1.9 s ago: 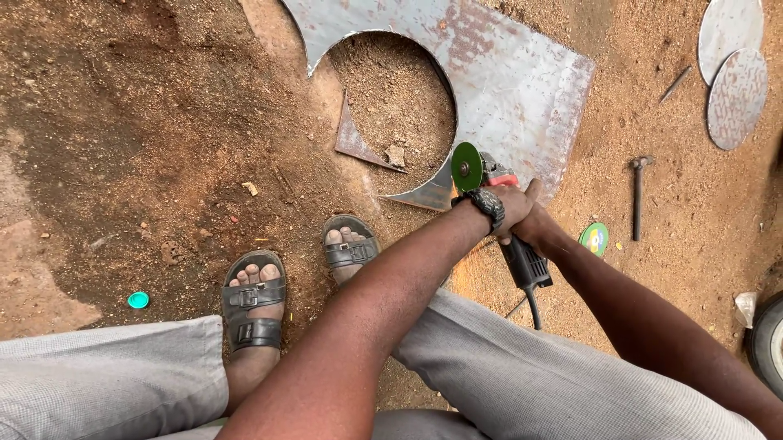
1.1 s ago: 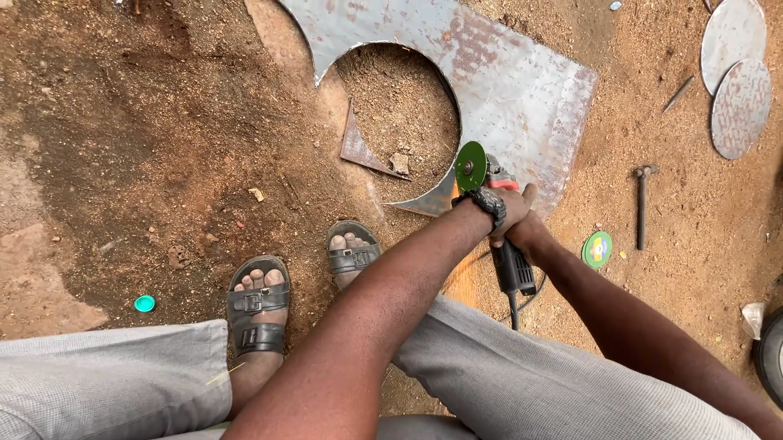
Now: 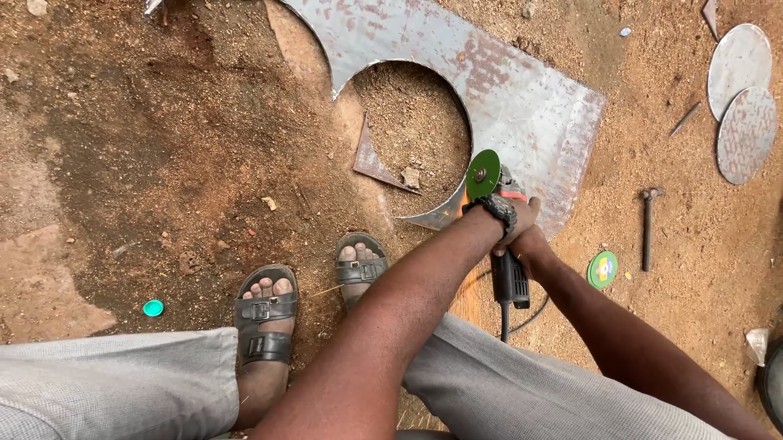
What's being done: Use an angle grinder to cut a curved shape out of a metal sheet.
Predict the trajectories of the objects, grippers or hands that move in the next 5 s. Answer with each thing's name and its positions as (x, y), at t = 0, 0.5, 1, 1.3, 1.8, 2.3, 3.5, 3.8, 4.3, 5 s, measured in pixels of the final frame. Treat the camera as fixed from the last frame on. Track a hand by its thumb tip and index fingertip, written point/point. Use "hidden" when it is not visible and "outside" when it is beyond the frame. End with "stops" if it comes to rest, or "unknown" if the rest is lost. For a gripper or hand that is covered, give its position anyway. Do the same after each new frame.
red and black angle grinder with green disc: (508, 216) (512, 213) (549, 237) (539, 236) stops
left hand: (496, 243)/(532, 196) (506, 239)/(536, 193) (579, 257)/(590, 220) (572, 252)/(581, 216) (568, 254)/(581, 216) (571, 259)/(584, 221) (571, 261)/(579, 225) (571, 260)/(580, 225) stops
right hand: (498, 242)/(497, 236) (503, 230)/(503, 230) (551, 253)/(546, 234) (548, 250)/(544, 225) (552, 248)/(555, 233) (551, 256)/(549, 233) (555, 261)/(561, 242) (556, 264)/(560, 241) (554, 265)/(553, 238) (550, 265)/(549, 244)

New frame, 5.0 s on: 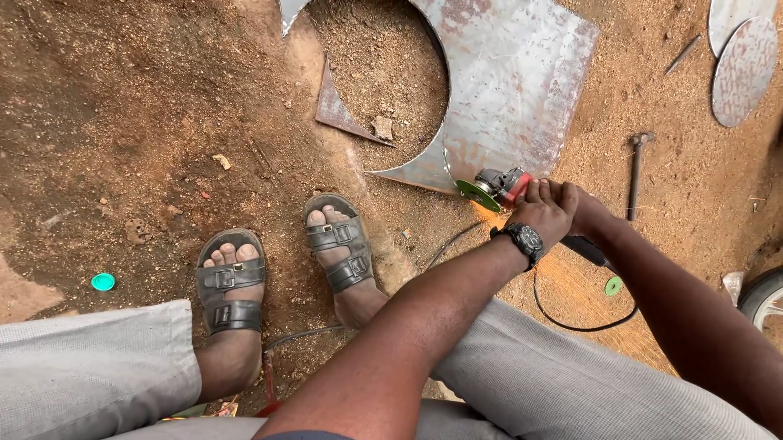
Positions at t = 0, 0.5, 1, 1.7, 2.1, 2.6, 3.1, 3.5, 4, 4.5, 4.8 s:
red and black angle grinder with green disc: (527, 200) (524, 201) (524, 199) (526, 199) (518, 202) (521, 200) (513, 203) (513, 201) (509, 201) stops
left hand: (554, 217)/(569, 178) (550, 218)/(566, 181) (552, 213)/(564, 180) (553, 213)/(566, 178) (546, 218)/(558, 185) (547, 218)/(560, 183) (540, 218)/(552, 188) (534, 221)/(553, 186) (519, 223)/(542, 192) (526, 215)/(543, 186) (518, 218)/(537, 190)
right hand: (539, 226)/(537, 203) (532, 226)/(531, 198) (535, 221)/(536, 201) (535, 219)/(538, 195) (527, 225)/(529, 203) (533, 224)/(533, 205) (519, 229)/(521, 201) (519, 228)/(523, 207) (512, 228)/(514, 213) (514, 221)/(520, 205) (509, 233)/(513, 213)

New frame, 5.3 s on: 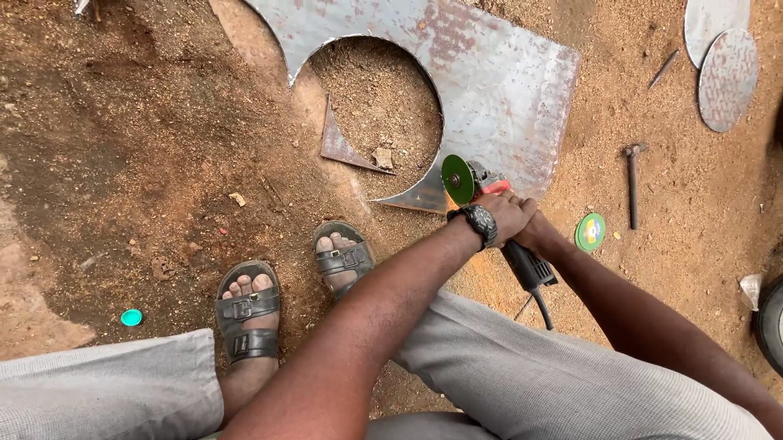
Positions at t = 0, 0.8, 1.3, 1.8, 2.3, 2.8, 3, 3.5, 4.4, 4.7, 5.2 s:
red and black angle grinder with green disc: (497, 207) (498, 208) (493, 206) (493, 202) (488, 197) (500, 217) (502, 220) (510, 216) (513, 215) (508, 216) (503, 215)
left hand: (501, 237)/(526, 200) (506, 227)/(525, 198) (502, 220)/(522, 198) (490, 224)/(516, 203) (482, 221)/(509, 204) (517, 230)/(524, 207) (522, 232)/(526, 208) (533, 231)/(534, 199) (534, 232)/(542, 198) (527, 233)/(539, 198) (517, 233)/(532, 201)
right hand: (499, 240)/(501, 222) (494, 229)/(504, 218) (488, 226)/(498, 215) (484, 220)/(491, 210) (477, 214)/(481, 208) (500, 234)/(507, 230) (510, 234)/(517, 220) (521, 230)/(521, 211) (519, 230)/(521, 212) (513, 231)/(514, 211) (508, 233)/(514, 215)

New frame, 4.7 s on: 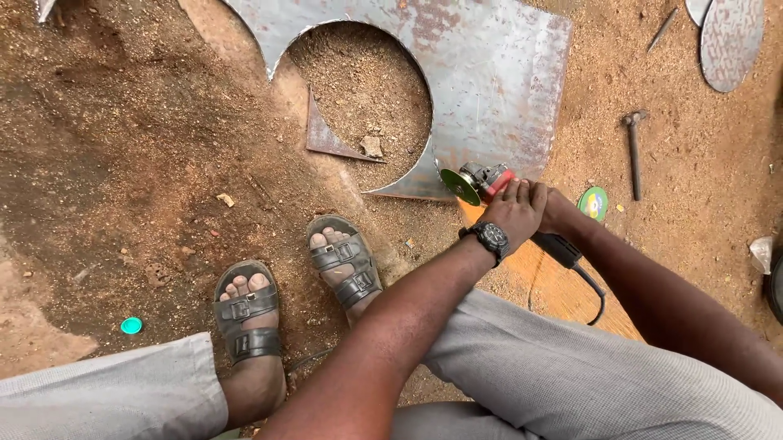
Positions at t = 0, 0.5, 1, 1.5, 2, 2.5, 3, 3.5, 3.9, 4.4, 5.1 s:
red and black angle grinder with green disc: (508, 198) (502, 197) (494, 196) (492, 191) (486, 189) (489, 184) (495, 207) (516, 212) (521, 201) (521, 204) (508, 203)
left hand: (528, 215)/(538, 177) (517, 215)/(531, 181) (501, 221)/(526, 181) (491, 220)/(520, 180) (479, 219)/(511, 182) (482, 213)/(513, 178) (502, 228)/(528, 192) (540, 233)/(547, 195) (553, 218)/(558, 179) (548, 220)/(557, 183) (525, 220)/(544, 187)
right hand: (514, 214)/(514, 192) (508, 215)/(513, 197) (498, 229)/(498, 207) (485, 220)/(493, 197) (477, 216)/(480, 198) (480, 209)/(480, 199) (490, 229)/(497, 219) (524, 227)/(528, 209) (539, 208)/(540, 185) (532, 221)/(526, 197) (512, 224)/(515, 205)

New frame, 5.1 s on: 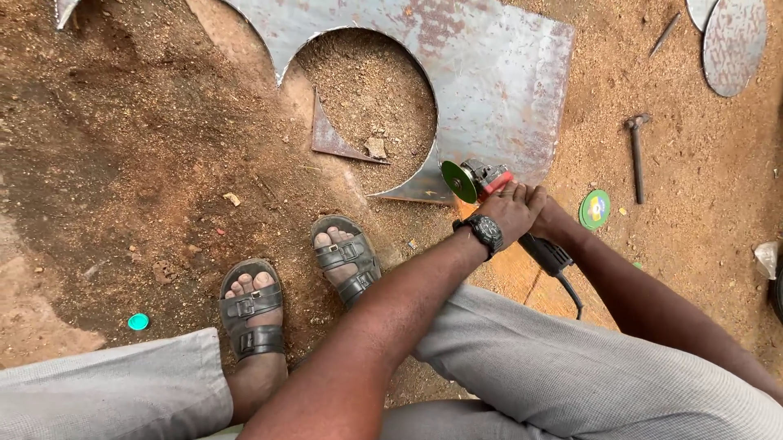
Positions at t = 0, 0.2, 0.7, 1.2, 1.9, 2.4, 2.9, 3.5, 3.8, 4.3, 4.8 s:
red and black angle grinder with green disc: (504, 200) (500, 201) (496, 202) (492, 194) (494, 188) (502, 202) (514, 204) (514, 200) (504, 202) (499, 200) (498, 196)
left hand: (520, 217)/(538, 184) (516, 217)/(536, 183) (504, 221)/(532, 187) (492, 222)/(526, 178) (486, 217)/(520, 178) (511, 216)/(532, 189) (534, 219)/(542, 190) (538, 217)/(547, 185) (520, 217)/(534, 188) (506, 225)/(530, 190) (499, 223)/(529, 184)
right hand: (508, 221)/(511, 203) (506, 224)/(508, 199) (501, 225)/(503, 207) (491, 222)/(499, 201) (485, 210)/(486, 203) (501, 225)/(511, 211) (523, 215)/(525, 197) (523, 214)/(523, 199) (508, 221)/(513, 202) (501, 222)/(507, 204) (494, 222)/(500, 199)

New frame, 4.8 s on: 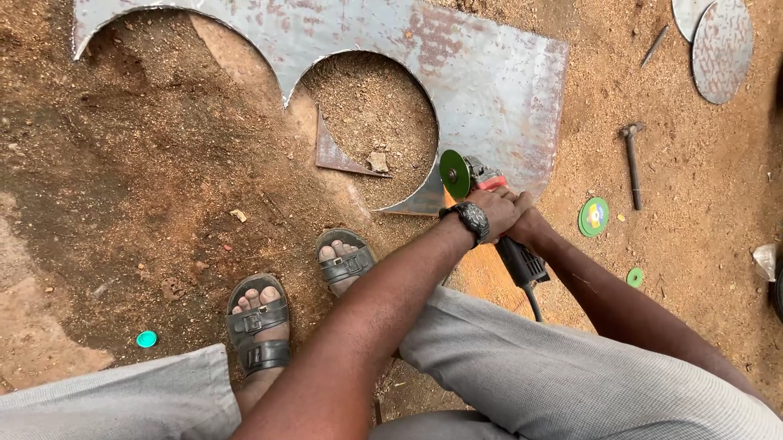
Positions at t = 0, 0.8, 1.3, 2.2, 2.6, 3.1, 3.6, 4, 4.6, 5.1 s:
red and black angle grinder with green disc: (493, 204) (491, 193) (495, 198) (516, 208) (522, 205) (514, 206) (505, 207) (500, 202) stops
left hand: (495, 231)/(523, 191) (487, 217)/(518, 181) (494, 226)/(521, 184) (540, 220)/(540, 192) (548, 220)/(551, 189) (534, 221)/(543, 189) (516, 223)/(534, 194) (507, 222)/(526, 195) (496, 230)/(523, 194) (494, 227)/(520, 190)
right hand: (490, 230)/(495, 207) (484, 218)/(487, 213) (487, 213)/(490, 216) (523, 222)/(526, 207) (535, 222)/(540, 204) (524, 223)/(522, 207) (505, 225)/(508, 211) (495, 221)/(500, 212) (492, 230)/(504, 211) (490, 222)/(494, 211)

